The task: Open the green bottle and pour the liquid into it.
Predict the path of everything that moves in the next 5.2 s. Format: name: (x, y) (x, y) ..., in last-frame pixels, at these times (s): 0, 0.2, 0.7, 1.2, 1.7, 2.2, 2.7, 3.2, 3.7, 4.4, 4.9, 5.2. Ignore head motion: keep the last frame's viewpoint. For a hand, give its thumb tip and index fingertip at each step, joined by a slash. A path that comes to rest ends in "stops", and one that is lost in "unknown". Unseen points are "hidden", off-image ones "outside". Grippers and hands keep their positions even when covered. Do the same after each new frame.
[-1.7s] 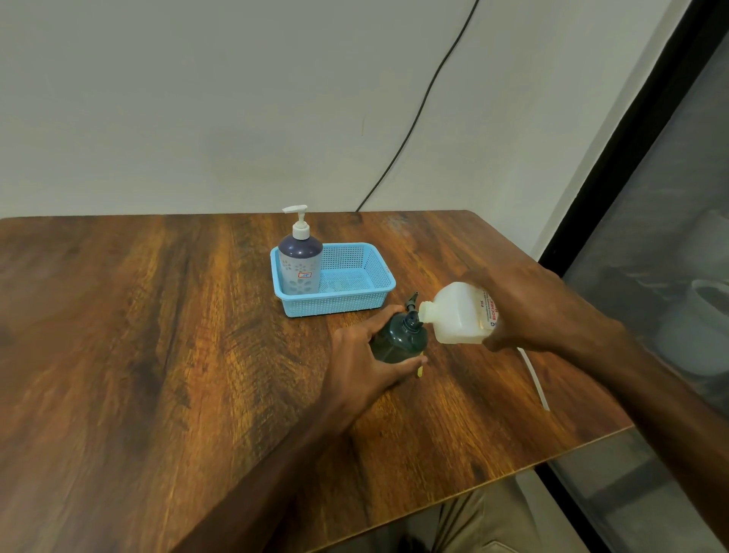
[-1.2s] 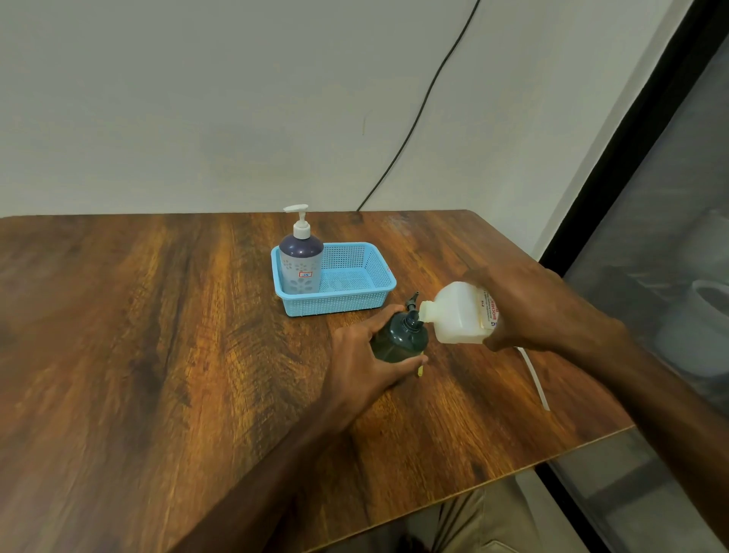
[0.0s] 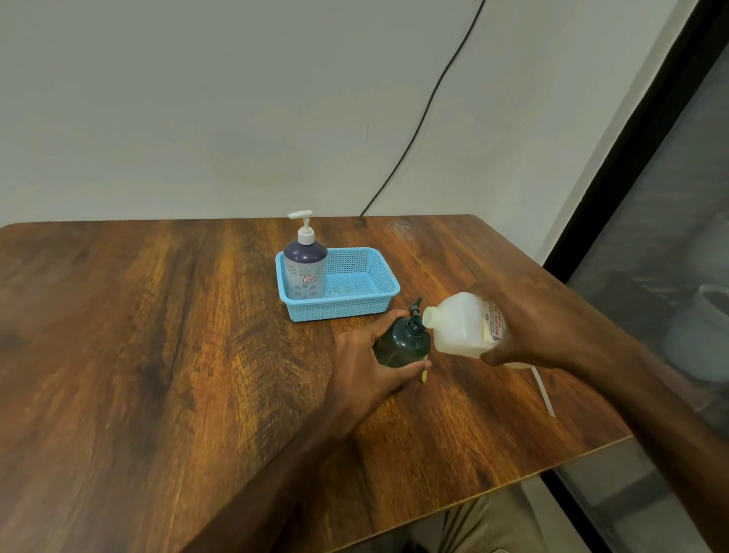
green bottle: (402, 344) (398, 340) (391, 341) (393, 337) (383, 331) (377, 331) (377, 332) (373, 333) (377, 334) stops
dark green pump with yellow tube: (416, 309) (416, 309) (416, 309) (416, 309) (418, 286) (422, 256) (399, 201) (384, 289) (386, 294) stops
translucent white refill bottle: (473, 327) (473, 342) (488, 329) (496, 320) stops
left hand: (429, 366)/(406, 305) (426, 361)/(397, 304) (417, 354)/(383, 305) (418, 359)/(380, 308) (407, 350)/(377, 303) (404, 351)/(377, 304) (403, 350)/(376, 303) (397, 351)/(378, 309) (369, 326)/(352, 278) (397, 317)/(396, 285) (381, 311)/(379, 283) (404, 304)/(379, 282)
right hand: (478, 354)/(469, 284) (464, 367)/(469, 304) (469, 332)/(509, 303) (507, 310)/(547, 288) (403, 315)/(407, 320) (412, 264)/(424, 249) (395, 214)/(418, 198) (380, 302)/(397, 297) (373, 326)/(411, 288) (371, 336)/(387, 302) stops

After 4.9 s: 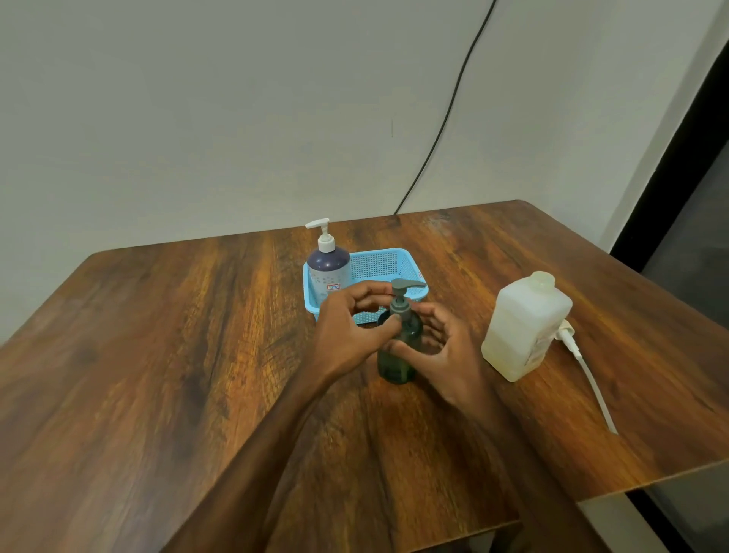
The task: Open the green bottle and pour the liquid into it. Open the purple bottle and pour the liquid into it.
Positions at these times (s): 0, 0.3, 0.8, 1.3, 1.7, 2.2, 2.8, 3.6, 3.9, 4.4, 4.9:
green bottle: (399, 345) (398, 347) (397, 346) (399, 346) (400, 346) (404, 298) (388, 273) stops
dark green pump with yellow tube: (400, 302) (399, 302) (400, 302) (400, 301) (403, 298) (407, 251) (390, 238) stops
purple bottle with floral label: (329, 275) (329, 275) (329, 275) (329, 275) (329, 275) (329, 275) (329, 275) (333, 273) (335, 264) (420, 354) (425, 364)
white pump with tube: (326, 239) (326, 239) (326, 239) (326, 239) (326, 239) (326, 239) (326, 239) (325, 240) (326, 224) (422, 312) (428, 318)
left hand: (399, 318)/(395, 289) (421, 310)/(394, 288) (414, 313)/(391, 290) (415, 311)/(410, 292) (411, 313)/(416, 301) (356, 283)/(364, 277) (358, 309)/(362, 295) (355, 274)/(330, 249) (359, 260)/(327, 232) (449, 350)/(427, 306) (434, 325)/(430, 314)
right hand: (387, 344)/(407, 304) (390, 344)/(406, 306) (391, 345)/(406, 306) (389, 346)/(405, 304) (392, 340)/(407, 299) (382, 302)/(410, 257) (367, 270)/(398, 246) (406, 310)/(409, 294) (404, 307)/(417, 285) (397, 368)/(425, 318) (397, 383)/(431, 336)

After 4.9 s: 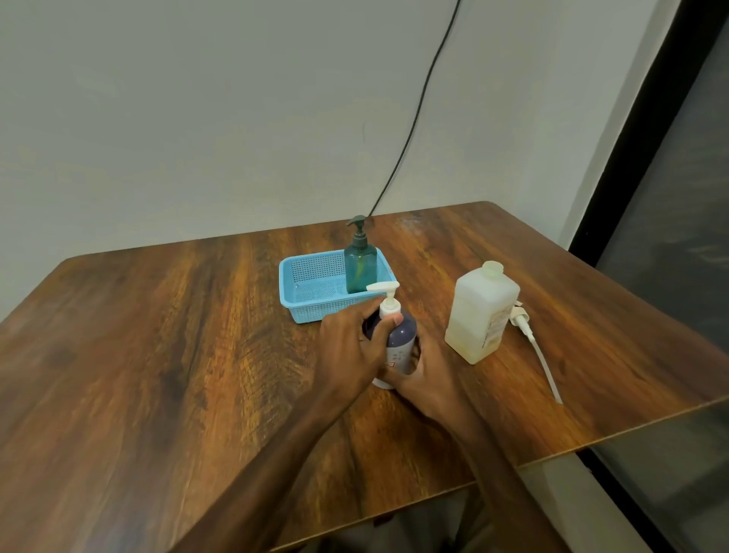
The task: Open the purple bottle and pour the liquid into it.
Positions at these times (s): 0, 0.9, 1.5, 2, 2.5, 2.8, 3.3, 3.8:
purple bottle with floral label: (391, 348) (394, 348) (393, 348) (387, 347) (373, 346) stops
white pump with tube: (391, 304) (392, 304) (391, 304) (390, 303) (369, 302) (399, 215) (408, 297) (405, 330)
left hand: (396, 310)/(393, 301) (394, 311)/(399, 297) (385, 310)/(399, 300) (412, 345)/(394, 303) (395, 342)/(376, 299) stops
right hand: (365, 365)/(397, 323) (368, 368)/(393, 317) (369, 369)/(396, 317) (374, 377)/(392, 318) (360, 308)/(374, 285) (399, 207)/(399, 190) (406, 291)/(416, 285) (413, 315)/(416, 311)

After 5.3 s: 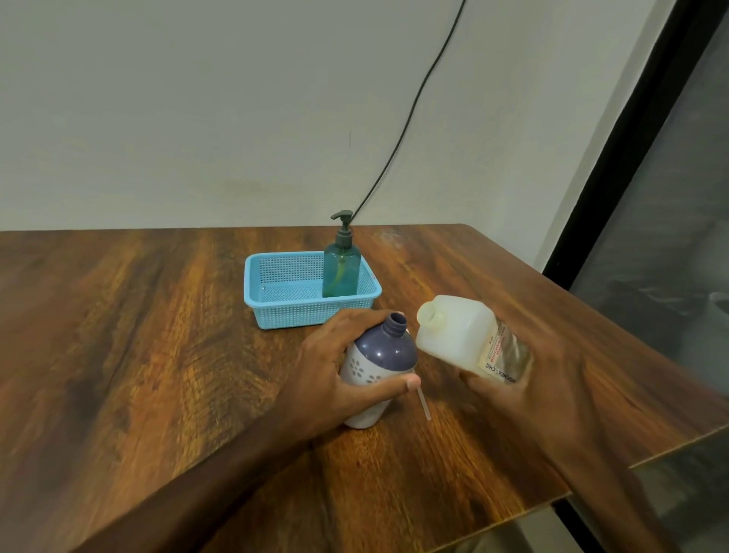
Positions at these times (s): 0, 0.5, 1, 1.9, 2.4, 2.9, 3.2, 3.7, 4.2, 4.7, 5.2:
translucent white refill bottle: (480, 341) (478, 339) (476, 336) (477, 335) (480, 328) (482, 324) (482, 322) stops

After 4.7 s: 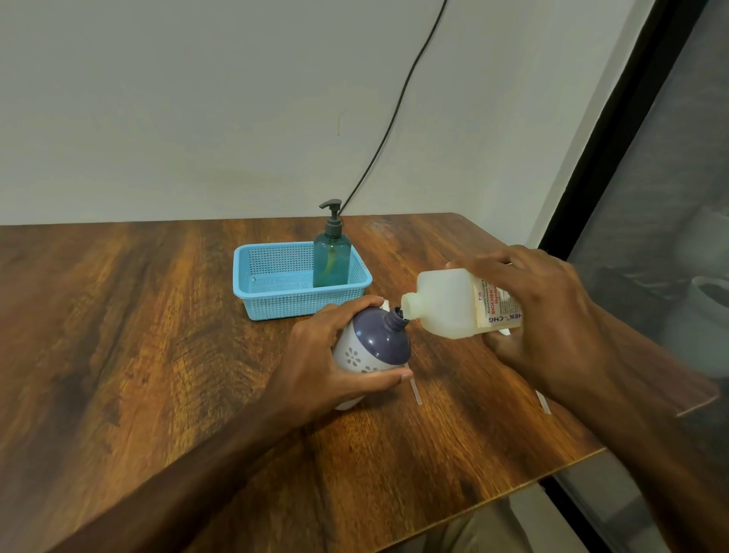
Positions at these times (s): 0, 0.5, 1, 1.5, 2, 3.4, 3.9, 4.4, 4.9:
right hand: (476, 336)/(462, 266) (477, 333)/(459, 263) (477, 330)/(459, 263) (478, 329)/(457, 261) (478, 329)/(457, 262) (474, 330)/(453, 259) (476, 329)/(450, 257) (477, 329)/(450, 257) (476, 323)/(445, 251)

